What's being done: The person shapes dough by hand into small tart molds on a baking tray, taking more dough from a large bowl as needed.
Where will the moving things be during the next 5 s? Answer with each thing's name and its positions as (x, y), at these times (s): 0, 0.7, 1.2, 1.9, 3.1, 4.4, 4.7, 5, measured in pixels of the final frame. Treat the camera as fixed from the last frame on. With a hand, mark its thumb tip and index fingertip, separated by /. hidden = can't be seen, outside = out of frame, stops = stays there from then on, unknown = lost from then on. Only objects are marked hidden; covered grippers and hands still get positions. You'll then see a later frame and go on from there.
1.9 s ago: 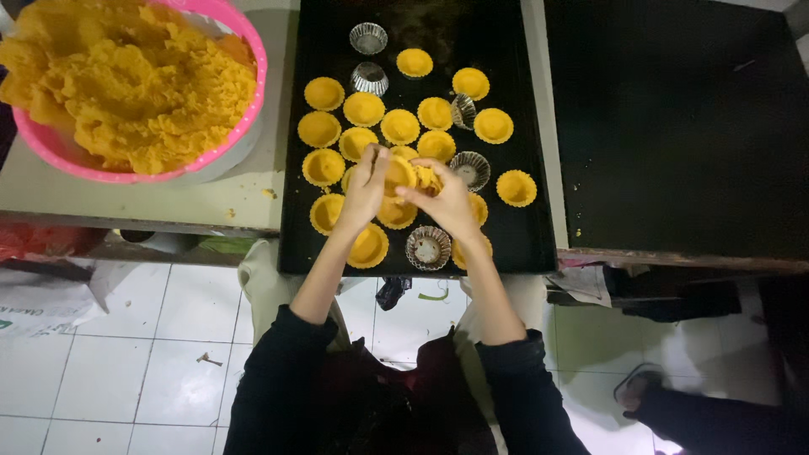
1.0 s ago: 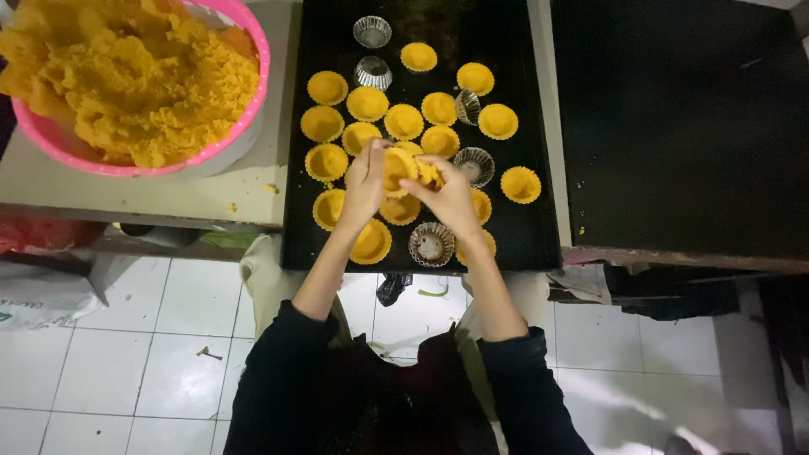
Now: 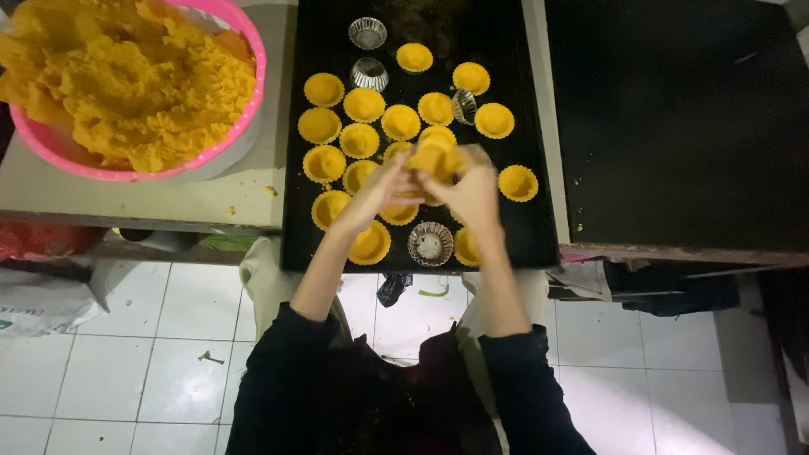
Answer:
fluted tart mold lined with yellow dough: (431, 168) (505, 150) stops
fluted metal tart mold: (430, 244) (427, 244) (431, 196) (416, 186) (410, 180) (407, 183) (415, 188) (416, 188)
small scrap of yellow dough: (461, 166) (569, 155) (485, 202) (482, 175) (415, 185) (411, 188) (416, 193) (416, 192)
lump of yellow dough: hidden hidden hidden hidden hidden hidden (181, 143) (198, 114)
left hand: (406, 151)/(423, 154) (435, 230)/(444, 218) (426, 192)/(423, 184) (418, 190)/(418, 167) (417, 163)/(409, 153) (417, 175)/(423, 168) (421, 184)/(428, 173) (423, 179)/(427, 168)
right hand: (421, 184)/(443, 170) (558, 145)/(561, 137) (478, 217)/(474, 204) (474, 178)/(470, 169) (169, 197)/(158, 138) (140, 122)/(129, 104) (176, 167)/(166, 133) (191, 124)/(184, 99)

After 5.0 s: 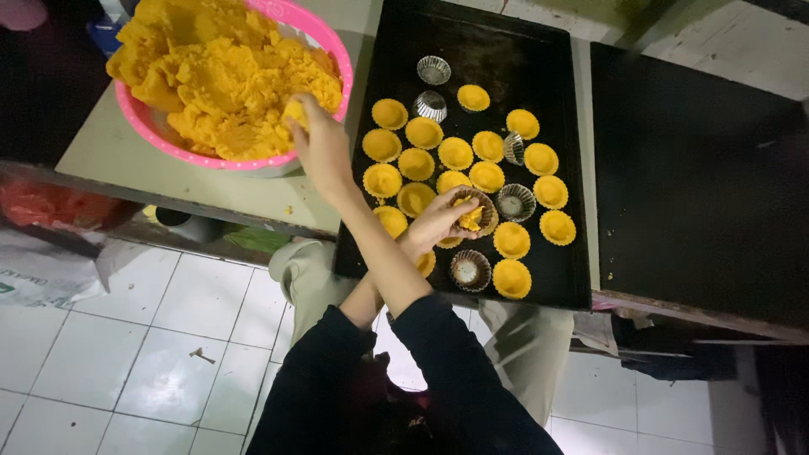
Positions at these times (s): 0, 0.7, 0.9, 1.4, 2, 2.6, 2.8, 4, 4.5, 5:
fluted metal tart mold: (473, 212) (464, 205) (464, 205) (462, 203) (461, 201) (459, 197) (459, 195) (458, 194) (455, 195) (477, 195)
lump of yellow dough: (296, 115) (307, 111) (306, 111) (311, 115) (316, 113) (429, 152) (464, 193) (459, 196) (456, 195) (478, 194)
left hand: (481, 205)/(482, 196) (472, 197)/(475, 193) (471, 198)/(474, 195) (469, 196)/(471, 194) (466, 193)/(468, 192) (443, 179)/(449, 189) (448, 166)/(460, 174) (459, 184)/(466, 181) (455, 181)/(461, 188) (487, 204)/(475, 181)
right hand: (288, 123)/(287, 100) (285, 104)/(290, 88) (285, 119)/(293, 83) (281, 110)/(283, 101) (322, 85)/(311, 72) (451, 123)/(420, 143) (474, 180)/(461, 169) (510, 191)/(493, 174) (503, 194)/(488, 183) (481, 193)/(481, 211)

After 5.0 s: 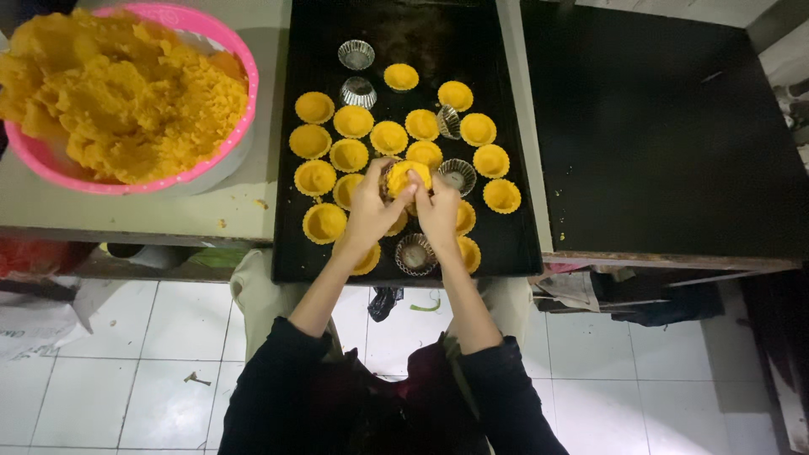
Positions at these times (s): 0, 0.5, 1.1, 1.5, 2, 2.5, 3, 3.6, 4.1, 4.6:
left hand: (415, 189)/(400, 167) (402, 185)/(399, 170) (407, 185)/(404, 158) (392, 192)/(403, 173) (393, 188)/(396, 177) (392, 189)/(400, 177) (394, 190)/(405, 175) (391, 193)/(405, 155) (394, 188)/(390, 146) (396, 187)/(395, 147)
right hand: (413, 177)/(418, 195) (408, 189)/(410, 179) (415, 180)/(422, 181) (410, 192)/(413, 177) (406, 189)/(414, 177) (409, 186)/(416, 181) (410, 189)/(416, 184) (417, 183)/(422, 187) (414, 180)/(428, 185) (407, 182)/(422, 181)

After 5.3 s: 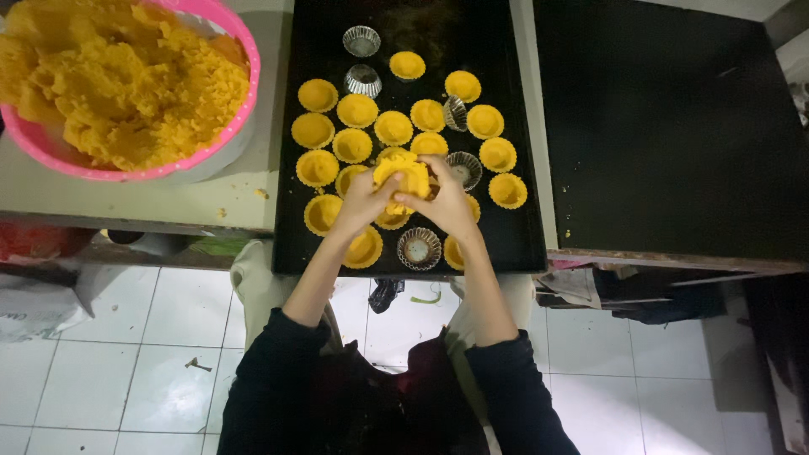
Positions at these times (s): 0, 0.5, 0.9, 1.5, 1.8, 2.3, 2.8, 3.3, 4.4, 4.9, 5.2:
fluted metal tart mold: (403, 181) (408, 205) (409, 225) (402, 199) (397, 187) (399, 190) (400, 194) (399, 210) (400, 189) stops
lump of yellow dough: (403, 179) (408, 205) (409, 225) (402, 199) (397, 187) (399, 190) (400, 194) (399, 210) (400, 189) stops
left hand: (400, 180)/(400, 196) (410, 200)/(406, 215) (414, 222)/(401, 232) (412, 173)/(414, 179) (393, 164)/(390, 170) (381, 165)/(385, 165) (385, 166)/(396, 168) (398, 181)/(393, 211) (390, 167)/(404, 171) (393, 169)/(408, 177) (399, 166)/(409, 170)
right hand: (397, 201)/(415, 166) (417, 203)/(417, 172) (415, 206)/(405, 197) (440, 163)/(428, 171) (453, 159)/(446, 177) (432, 173)/(432, 165) (398, 193)/(409, 179) (411, 192)/(417, 202) (398, 204)/(411, 180) (412, 185)/(412, 189) (435, 178)/(430, 187)

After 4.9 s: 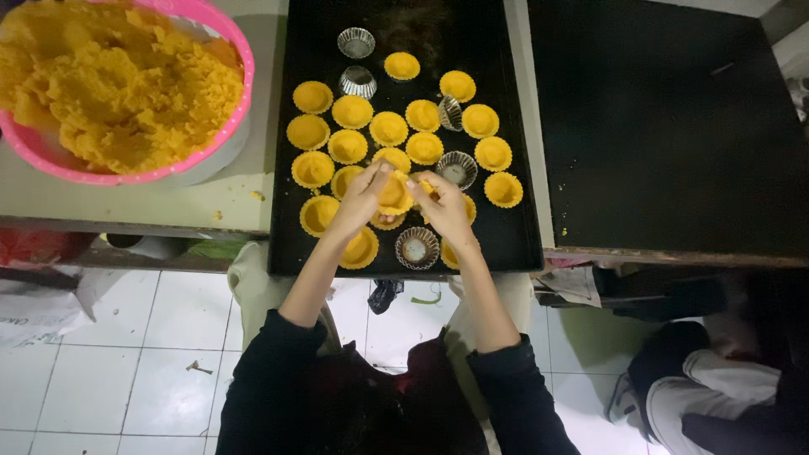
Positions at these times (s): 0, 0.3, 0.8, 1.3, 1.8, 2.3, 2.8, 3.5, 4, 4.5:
fluted metal tart mold: (393, 193) (396, 190) (391, 198) (390, 207) (393, 217) (396, 222) (397, 224) (398, 226) (401, 226) (399, 210)
lump of yellow dough: (393, 193) (396, 190) (391, 198) (390, 207) (393, 217) (396, 222) (397, 224) (398, 226) (401, 226) (399, 210)
left hand: (388, 169)/(403, 177) (393, 167)/(404, 170) (389, 171)/(397, 181) (394, 180)/(403, 180) (402, 187)/(414, 186) (407, 193)/(421, 191) (409, 197)/(420, 195) (405, 198)/(416, 206) (415, 201)/(417, 210) (398, 174)/(417, 181)
right hand: (407, 186)/(408, 189) (431, 178)/(425, 187) (400, 196)/(407, 186) (396, 202)/(406, 200) (402, 200)/(418, 219) (405, 197)/(426, 223) (408, 194)/(424, 225) (408, 195)/(425, 227) (411, 196)/(413, 205) (432, 176)/(428, 169)

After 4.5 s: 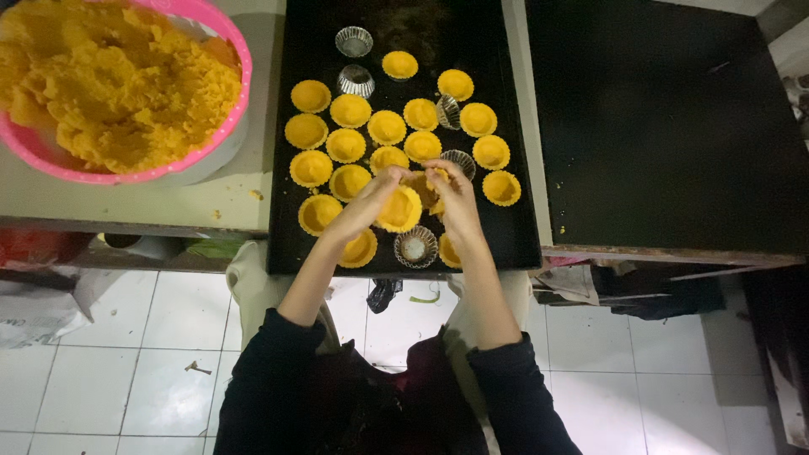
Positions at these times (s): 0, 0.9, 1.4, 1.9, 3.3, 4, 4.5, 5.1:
fluted metal tart mold: (398, 209) (390, 189) (391, 189) (382, 184) (385, 194) (388, 199) (385, 210) (385, 202)
lump of yellow dough: (398, 209) (390, 189) (391, 189) (382, 184) (385, 194) (388, 199) (385, 210) (385, 202)
left hand: (397, 172)/(417, 180) (400, 189)/(399, 168) (395, 187)/(394, 168) (368, 148)/(382, 156) (368, 160)/(390, 160) (384, 161)/(388, 165) (386, 165)/(388, 167) (379, 159)/(398, 166)
right hand: (431, 175)/(427, 167) (450, 139)/(430, 158) (317, 71)/(297, 82) (400, 164)/(395, 163) (393, 183)/(396, 182) (393, 197)/(396, 181) (389, 200)/(392, 193) (395, 193)/(396, 192)

